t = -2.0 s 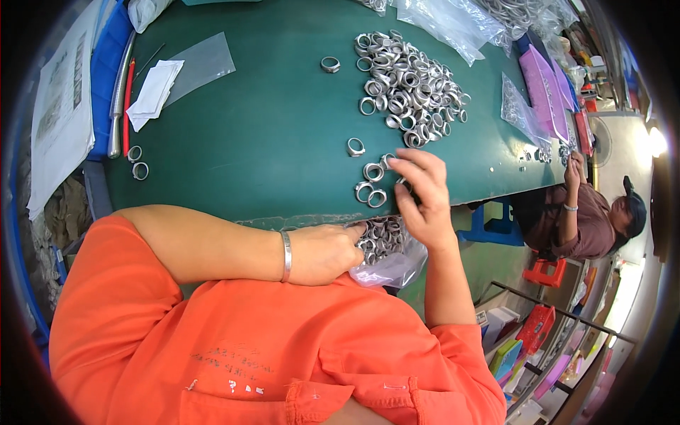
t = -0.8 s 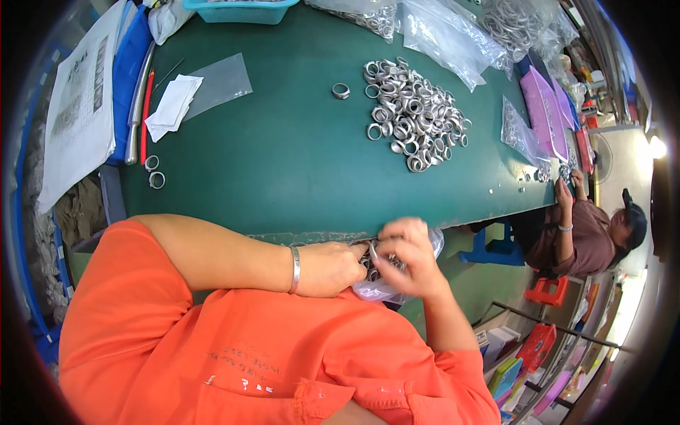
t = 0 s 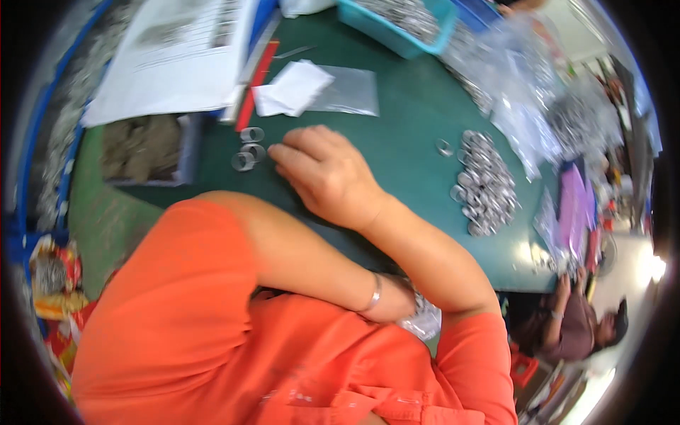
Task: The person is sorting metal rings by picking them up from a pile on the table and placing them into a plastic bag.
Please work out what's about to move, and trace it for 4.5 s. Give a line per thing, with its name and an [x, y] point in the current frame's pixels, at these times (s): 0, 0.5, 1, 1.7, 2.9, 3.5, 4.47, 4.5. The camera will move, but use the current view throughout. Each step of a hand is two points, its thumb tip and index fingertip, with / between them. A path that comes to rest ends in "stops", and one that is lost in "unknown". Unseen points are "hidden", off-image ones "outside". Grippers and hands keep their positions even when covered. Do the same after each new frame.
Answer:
clear plastic bag of rings: [423, 317] [425, 307] [421, 310] [422, 307] [410, 306] [404, 303] [414, 308] [416, 308]
silver metal ring: hidden [436, 190] [416, 185] stops
left hand: [396, 314]/[394, 310] [385, 308]/[384, 302] [380, 311]/[380, 305] [377, 307]/[382, 302] [370, 303]/[377, 297] [364, 295]/[370, 294] [372, 304]/[377, 300] [376, 307]/[380, 302]
right hand: [287, 171]/[278, 150] [441, 236]/[447, 215] [445, 247]/[451, 225] [464, 262]/[468, 256] [435, 272]/[441, 267] [414, 255]/[428, 243] [452, 263]/[453, 255] [459, 266]/[458, 258]

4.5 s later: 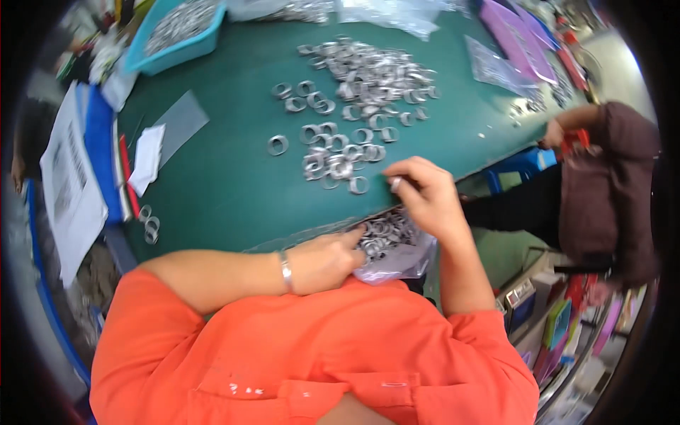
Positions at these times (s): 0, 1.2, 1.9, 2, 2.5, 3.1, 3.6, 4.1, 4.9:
left hand: [345, 270]/[349, 263] [351, 271]/[350, 264] [354, 268]/[352, 265] [356, 268]/[354, 266] stops
right hand: [396, 179]/[388, 172] [365, 180]/[359, 155] [332, 192]/[328, 156] [331, 192]/[330, 163] [387, 183]/[387, 176] [347, 162]/[337, 137] [342, 163]/[344, 152] [325, 164]/[322, 142] [350, 131]/[337, 106]

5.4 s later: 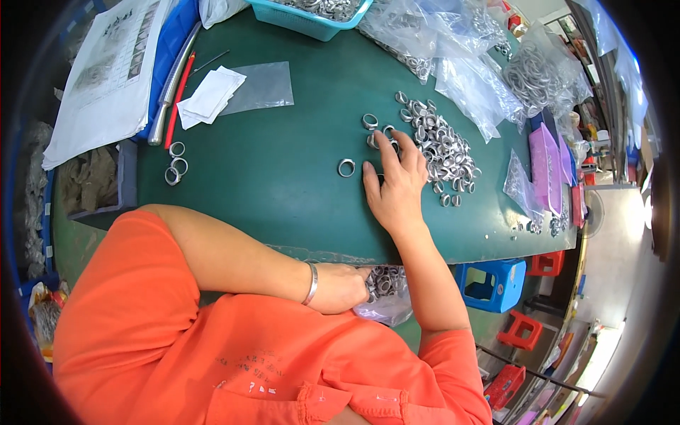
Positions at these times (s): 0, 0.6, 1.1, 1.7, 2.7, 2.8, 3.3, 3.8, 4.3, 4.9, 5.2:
clear plastic bag of rings: [387, 292] [388, 294] [392, 290] [402, 307] [394, 299] stops
left hand: [349, 304]/[345, 298] [349, 307]/[347, 301] [344, 301]/[348, 294] [353, 307]/[361, 301] [338, 304]/[338, 300] stops
right hand: [373, 164]/[380, 148] [363, 150]/[369, 126] [386, 313]/[392, 300] [417, 177]/[431, 151] [434, 205]/[440, 200] [426, 216]/[432, 209] [416, 253]/[417, 244] [444, 206]/[457, 199] [449, 202]/[461, 196] [424, 230]/[420, 217] [427, 215]/[429, 207]

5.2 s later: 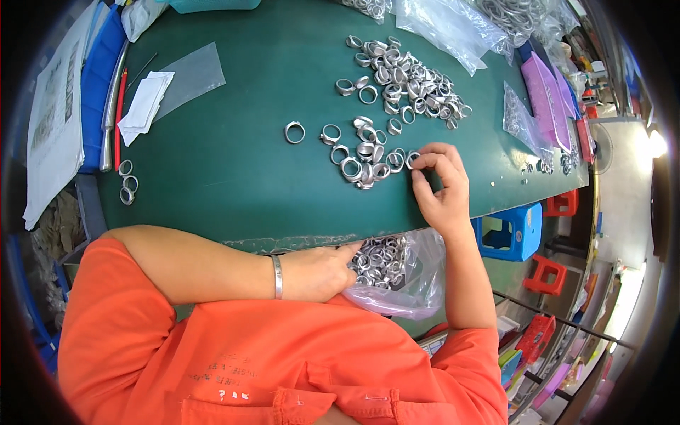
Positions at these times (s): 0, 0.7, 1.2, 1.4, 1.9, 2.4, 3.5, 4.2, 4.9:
right hand: [416, 170]/[415, 160] [385, 192]/[388, 172] [366, 193]/[373, 163] [360, 198]/[363, 175] [372, 162]/[374, 140] [368, 156]/[385, 137] [373, 269]/[366, 264] [381, 176]/[391, 132] [411, 205]/[411, 182]

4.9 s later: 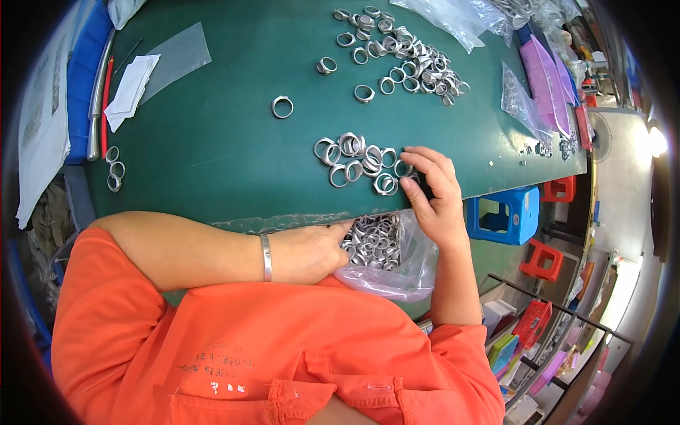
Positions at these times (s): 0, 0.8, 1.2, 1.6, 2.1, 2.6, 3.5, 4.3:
right hand: [405, 183]/[406, 159] [387, 167]/[382, 154] [379, 186]/[375, 169] [352, 206]/[349, 181] [358, 151]/[369, 137] [362, 145]/[357, 118] [337, 30]/[335, 11] [409, 178]/[412, 146]

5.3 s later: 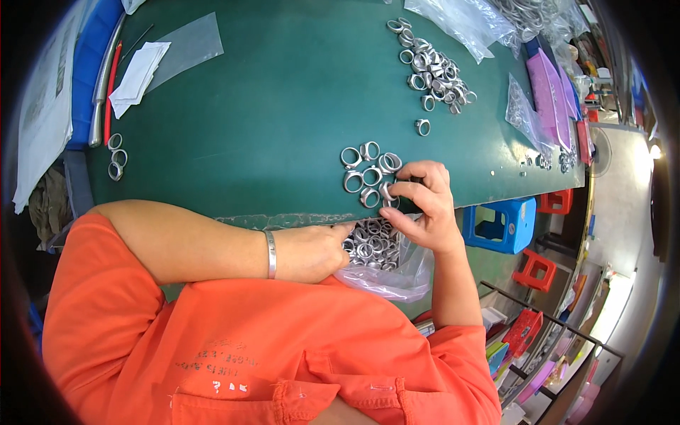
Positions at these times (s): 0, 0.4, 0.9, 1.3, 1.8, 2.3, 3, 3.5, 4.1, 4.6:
pile of silver metal rings: [437, 74] [437, 74] [437, 74] [437, 74] [437, 74] [410, 79] [381, 153] stops
right hand: [395, 201]/[402, 185] [389, 189]/[393, 163] [380, 255]/[376, 243] [392, 178]/[405, 162] [383, 261]/[366, 256] [413, 96]/[420, 70] [419, 212]/[425, 194] [421, 232]/[430, 217] [400, 196]/[407, 189] [398, 206]/[404, 195]

